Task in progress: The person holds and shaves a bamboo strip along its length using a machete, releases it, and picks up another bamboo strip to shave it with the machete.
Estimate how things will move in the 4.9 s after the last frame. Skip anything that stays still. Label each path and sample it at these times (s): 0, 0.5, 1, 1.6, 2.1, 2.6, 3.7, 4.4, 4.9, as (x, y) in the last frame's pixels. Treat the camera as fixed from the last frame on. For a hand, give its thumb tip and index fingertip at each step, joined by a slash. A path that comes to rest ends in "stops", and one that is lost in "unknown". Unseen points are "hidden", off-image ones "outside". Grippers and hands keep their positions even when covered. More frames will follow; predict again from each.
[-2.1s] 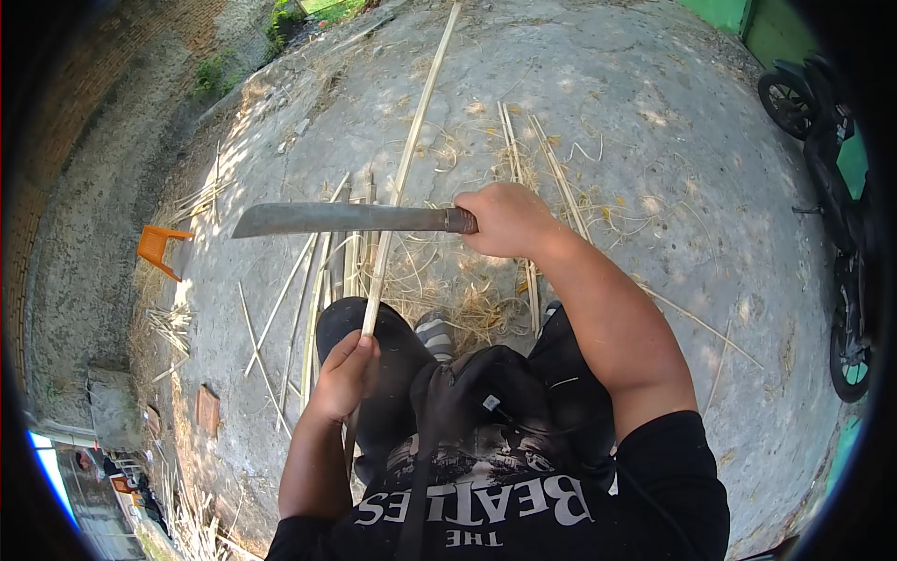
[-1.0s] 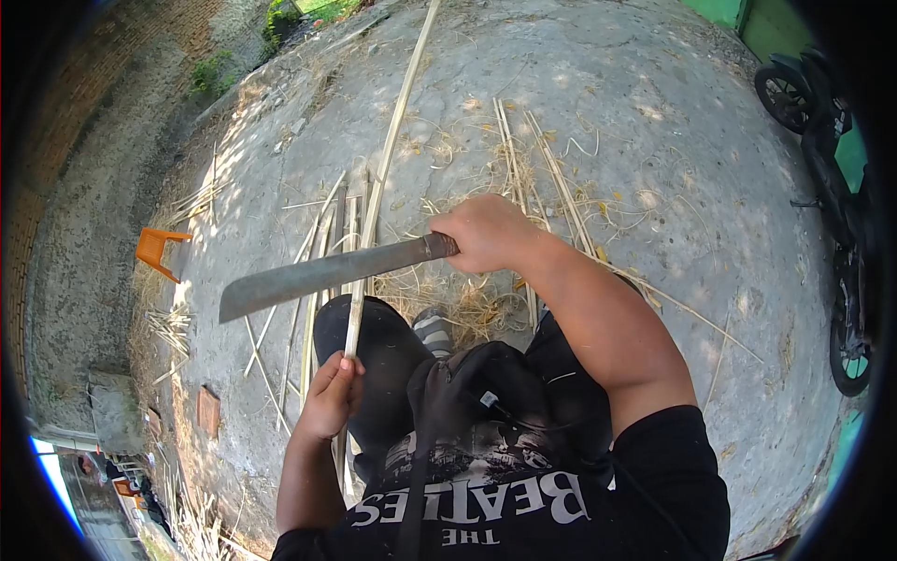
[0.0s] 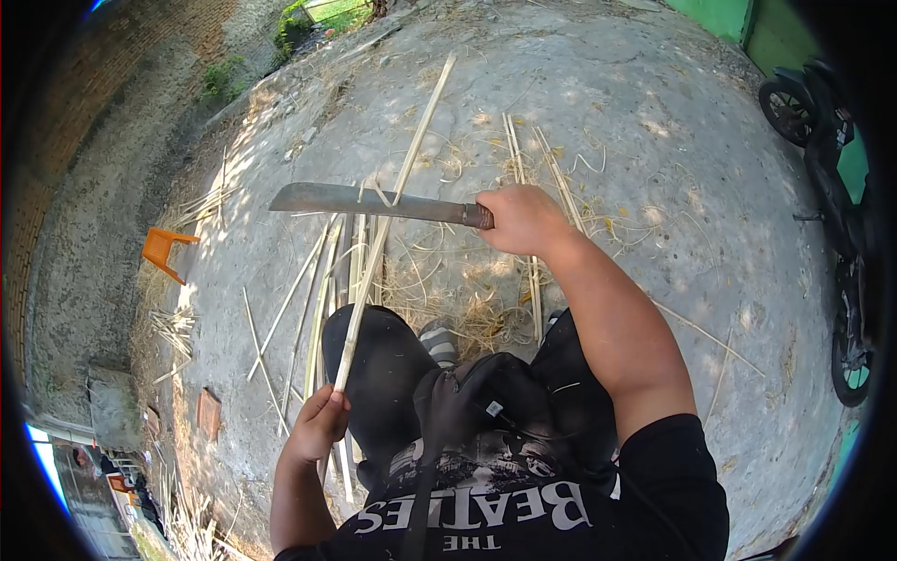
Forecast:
machete: (399, 206) (415, 186) (414, 188) (403, 221) (382, 288) (418, 185) (371, 255) (402, 175) (396, 210)
left hand: (338, 390)/(347, 406) (329, 404)/(339, 422) (329, 409)/(336, 425) (320, 413)/(328, 430) (324, 408)/(332, 425) (318, 423)/(325, 438) (357, 327)/(365, 351) (374, 312)/(382, 335) (378, 318)/(386, 339)
right hand: (491, 227)/(491, 221) (505, 215)/(506, 208) (505, 215)/(505, 206) (500, 224)/(502, 214) (473, 254)/(474, 243) (510, 219)/(512, 212) (478, 254)/(480, 241) (492, 212)/(494, 203) (492, 225)/(491, 220)

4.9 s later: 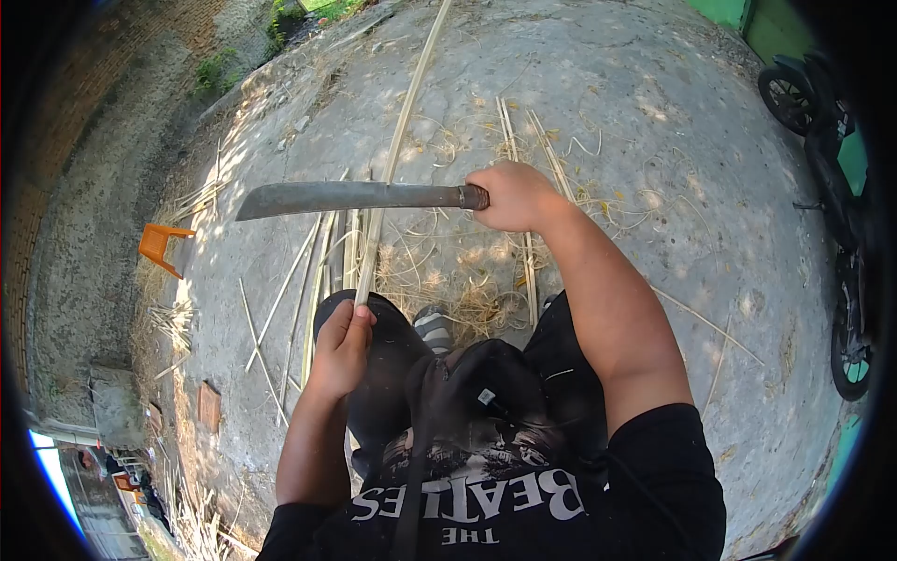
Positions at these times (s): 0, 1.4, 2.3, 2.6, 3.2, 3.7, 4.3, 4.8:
machete: (381, 195) (354, 263) (418, 125) (364, 286) (367, 282) (356, 251) (392, 187) (396, 219)
long pale bamboo strip: (369, 259) (365, 275) (386, 269) (387, 252) (379, 256) (383, 276) (364, 284) (377, 294)
left hand: (365, 304)/(374, 326) (364, 304)/(374, 322) (362, 350)/(368, 366) (368, 339)/(376, 355) (356, 374)/(355, 385) (374, 395)/(366, 394) (337, 393)/(346, 410) (342, 396)/(346, 412)
right hand: (479, 208)/(479, 203) (454, 247)/(452, 236) (493, 194)/(494, 190) (460, 245)/(460, 233) (470, 241)/(469, 229) (462, 241)/(464, 231) (484, 221)/(487, 213) (482, 239)/(481, 232)

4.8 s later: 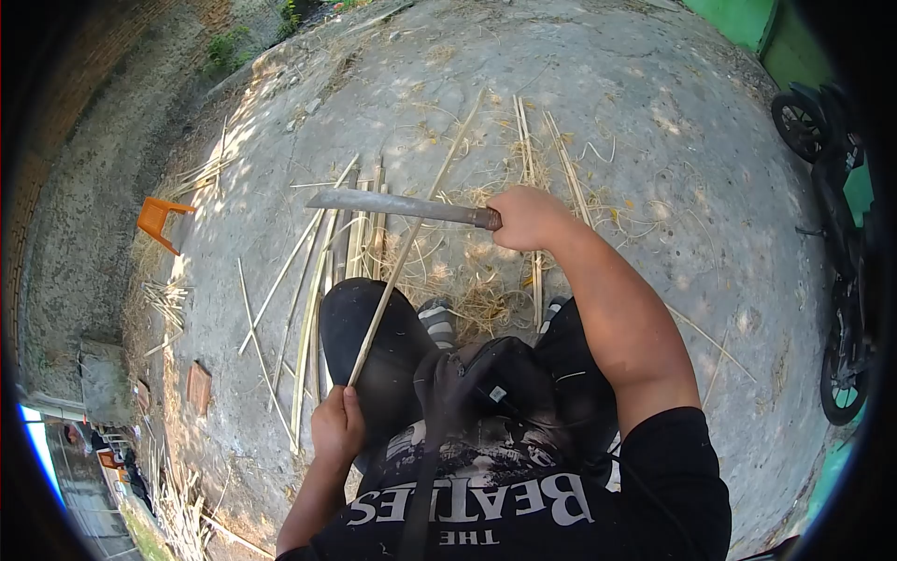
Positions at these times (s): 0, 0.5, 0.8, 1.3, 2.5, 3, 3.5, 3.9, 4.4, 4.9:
machete: (418, 208) (429, 185) (400, 236) (392, 257) (414, 197) (408, 243) (404, 275) (426, 200) (446, 169) (440, 181)
left hand: (349, 387)/(351, 404) (345, 383)/(349, 404) (346, 382)/(349, 403) (343, 381)/(349, 403) (342, 379)/(342, 398) (331, 392)/(334, 409) (338, 386)/(340, 406) (339, 389)/(342, 410) (343, 387)/(343, 406) (330, 404)/(337, 422)
right hand: (504, 235)/(503, 229) (503, 228)/(507, 222) (495, 249)/(493, 243) (486, 252)/(484, 245) (501, 229)/(498, 222) (499, 234)/(498, 229) (491, 256)/(486, 248) (510, 227)/(504, 220) (524, 207)/(520, 200) (523, 211)/(519, 204)

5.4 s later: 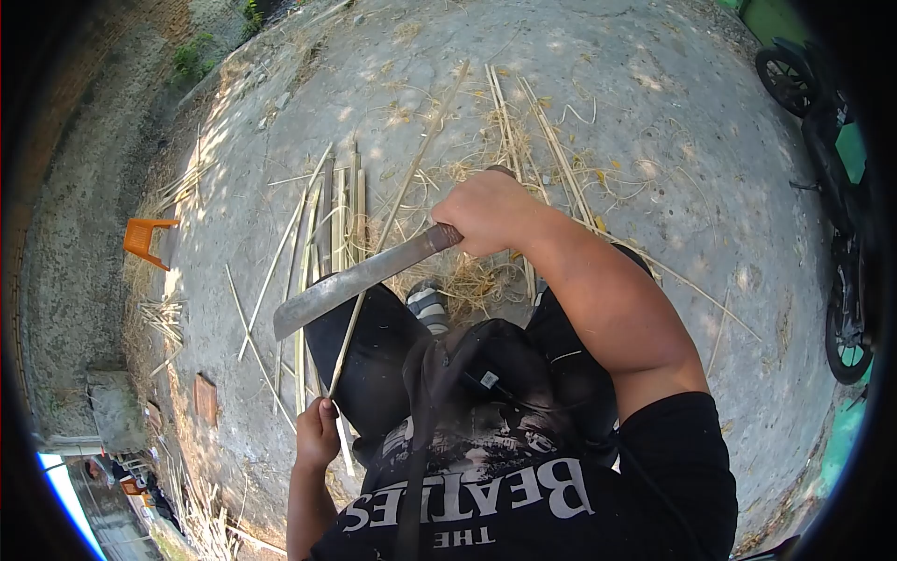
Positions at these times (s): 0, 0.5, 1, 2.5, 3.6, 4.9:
machete: (381, 266) (402, 166) (426, 157) (442, 131) (409, 209) (454, 129)
long pale bamboo strip: (364, 288) (362, 268) (352, 264) (370, 263) (388, 269) (329, 251)
left hand: (326, 399)/(334, 417) (328, 393)/(337, 411) (304, 415)/(314, 435) (303, 422)/(310, 444) (313, 413)/(320, 436) (293, 416)/(304, 440)
right hand: (469, 232)/(461, 228) (497, 197)/(492, 190) (515, 179)/(512, 174) (524, 166)/(518, 160) (499, 218)/(495, 208) (536, 165)/(529, 155)

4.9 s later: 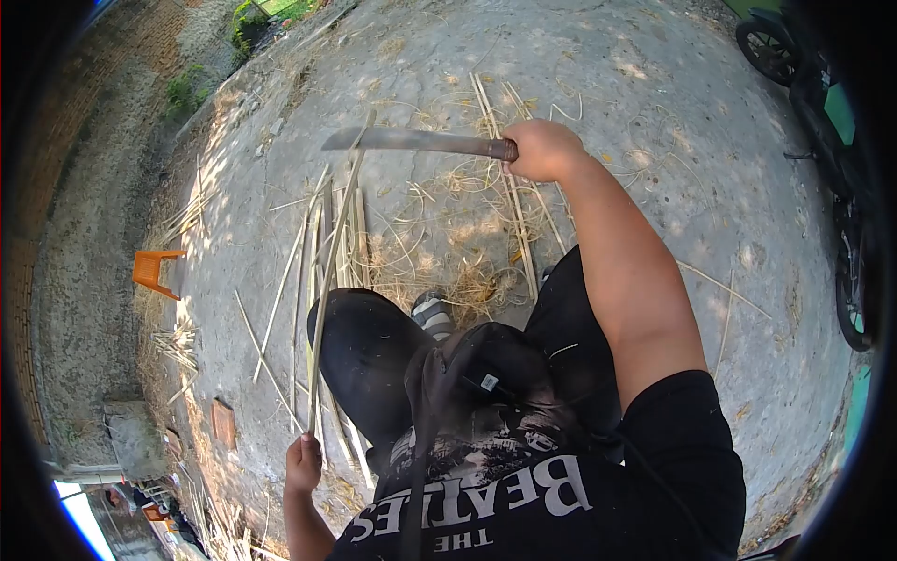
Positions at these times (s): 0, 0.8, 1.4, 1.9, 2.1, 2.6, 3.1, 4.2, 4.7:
machete: (435, 142) (421, 142) (444, 130) (429, 133) (398, 211) (446, 129) (391, 212) (505, 87) (469, 61)
long pale bamboo strip: (329, 269) (332, 265) (370, 272) (366, 279) (374, 280) (386, 286) (378, 281) (350, 276) (293, 260)
left hand: (306, 429)/(318, 452) (306, 426)/(320, 448) (306, 431)/(315, 453) (313, 438)/(323, 461) (320, 429)/(329, 452) (319, 436)/(323, 458) (315, 434)/(324, 458) (299, 460)/(307, 477) (293, 440)/(311, 460)
right hand: (518, 167)/(510, 158) (499, 182)/(501, 175) (519, 162)/(519, 157) (507, 176)/(506, 172) (488, 207)/(482, 202) (519, 163)/(519, 157) (481, 215)/(473, 211) (532, 141)/(541, 146) (511, 141)/(520, 138)

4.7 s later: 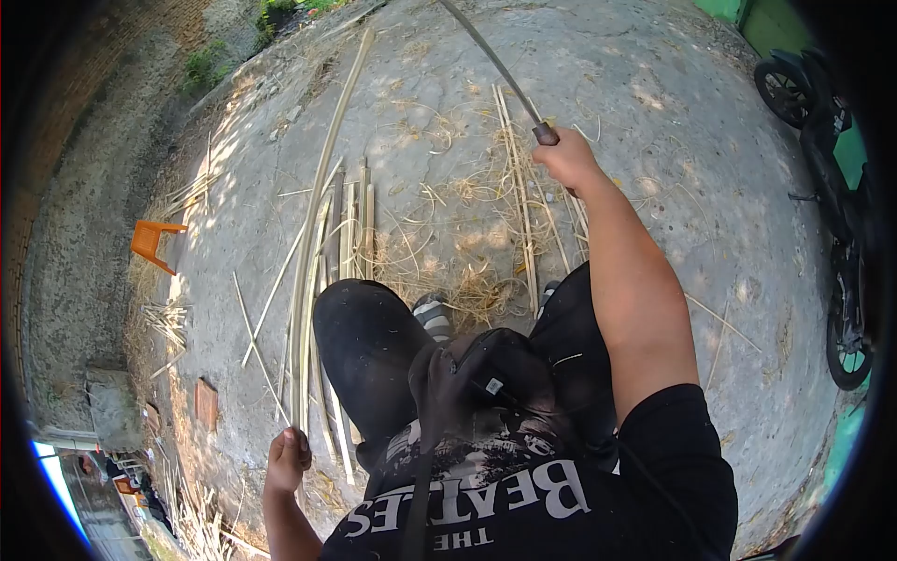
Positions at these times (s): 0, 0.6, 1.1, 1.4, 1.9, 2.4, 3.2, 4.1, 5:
machete: (505, 73) (604, 64) (622, 239) (621, 266) (626, 282) (616, 273) (651, 299) (643, 203) (689, 117)
long pale bamboo strip: (306, 245) (315, 274) (315, 274) (315, 274) hidden hidden hidden hidden hidden
long pale bamboo strip: (577, 210) (577, 210) (577, 210) (577, 210) (577, 210) (634, 230) (665, 206) (593, 153) (367, 219)
left hand: (286, 427)/(302, 449) (298, 399)/(286, 393) (347, 436)/(351, 441) (342, 446)/(345, 452) (341, 426)/(336, 430) (339, 446)/(338, 449) (339, 417)/(342, 421) (386, 217)/(379, 184) (273, 288)/(265, 290)
right hand: (535, 155)/(543, 153) (577, 115)/(582, 120) (626, 307)/(634, 308) (615, 344)/(625, 348) (625, 333)/(631, 332) (611, 330)/(621, 335) (672, 358)/(677, 351) (738, 262)/(736, 241) (741, 184)/(745, 172)

